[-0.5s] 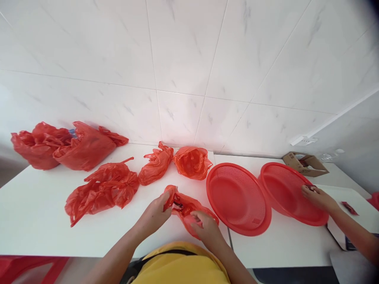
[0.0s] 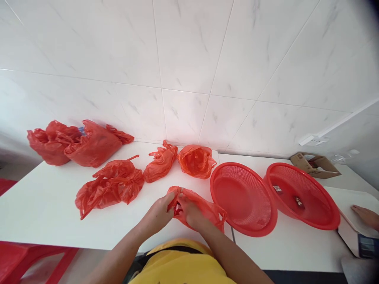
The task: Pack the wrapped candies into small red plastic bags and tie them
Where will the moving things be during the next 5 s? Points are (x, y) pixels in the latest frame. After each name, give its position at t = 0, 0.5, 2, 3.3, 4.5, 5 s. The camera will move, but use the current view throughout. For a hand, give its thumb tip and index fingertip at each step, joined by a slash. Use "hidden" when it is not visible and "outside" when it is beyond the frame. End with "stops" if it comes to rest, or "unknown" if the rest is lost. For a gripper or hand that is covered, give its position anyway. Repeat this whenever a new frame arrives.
red plastic bag: (198, 209) (191, 213) (191, 210) (188, 221) (189, 220) (184, 222)
handful of red and yellow wrapped candies: (179, 207) (177, 205) (187, 207) hidden hidden hidden
left hand: (169, 210)/(182, 198) (162, 209)/(173, 186) (158, 199)/(159, 201) (180, 206)/(183, 209) (162, 217)/(163, 219) (180, 232)/(185, 219)

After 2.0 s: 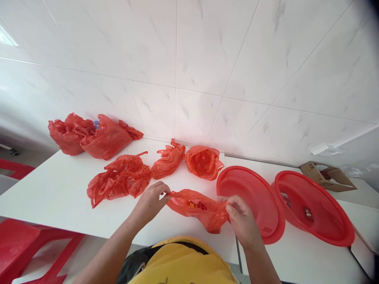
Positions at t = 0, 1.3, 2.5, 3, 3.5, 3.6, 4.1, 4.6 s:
red plastic bag: (197, 209) (192, 220) (192, 219) (188, 221) (145, 170) (142, 170) (126, 170) (126, 170)
left hand: (168, 195)/(168, 197) (187, 204)/(190, 207) (167, 213)/(168, 215) (185, 230)/(190, 218) (123, 184)/(130, 182) unknown
right hand: (225, 202)/(226, 205) (205, 202)/(191, 208) (214, 211)/(210, 204) unknown

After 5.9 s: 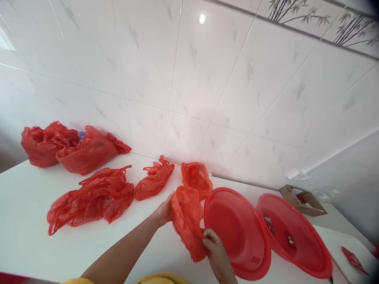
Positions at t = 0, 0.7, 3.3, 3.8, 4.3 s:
red plastic bag: (189, 221) (177, 239) (175, 244) (174, 251) (173, 241)
left hand: (175, 191)/(187, 198) (152, 214)/(153, 212) (161, 218)/(158, 223) (154, 243)/(161, 226) (150, 233)/(148, 230)
right hand: (203, 239)/(205, 238) (201, 240)/(197, 242) (189, 251)/(192, 229) (190, 249)/(187, 250) (190, 238)/(191, 229)

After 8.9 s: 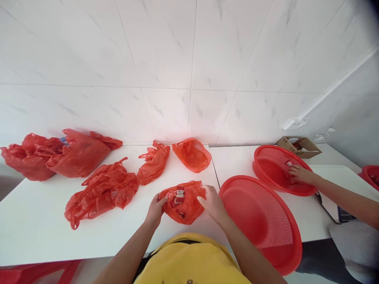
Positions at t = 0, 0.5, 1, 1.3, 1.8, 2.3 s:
red plastic bag: (184, 202) (185, 193) (181, 188) (183, 193) (182, 214) (185, 208)
handful of red and white wrapped candies: (178, 204) (181, 195) (182, 195) (183, 196) hidden hidden
left hand: (170, 196)/(167, 194) (172, 186)/(172, 179) (149, 179)/(154, 175) (159, 184)/(160, 173) (181, 193)/(183, 185) (176, 196)/(179, 199)
right hand: (199, 197)/(201, 185) (203, 184)/(202, 186) (212, 179)/(215, 184) (208, 176)/(208, 182) (178, 192)/(184, 204) (192, 185)/(184, 201)

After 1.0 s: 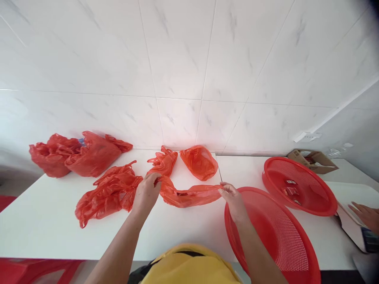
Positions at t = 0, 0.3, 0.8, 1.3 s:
red plastic bag: (188, 195) (191, 200) (190, 221) (192, 216)
left hand: (158, 183)/(163, 179) (169, 189)/(170, 178) (189, 200)/(191, 192) (183, 203)/(186, 206)
right hand: (220, 189)/(223, 193) (217, 185)/(216, 191) (186, 199)/(192, 212) (199, 193)/(191, 209)

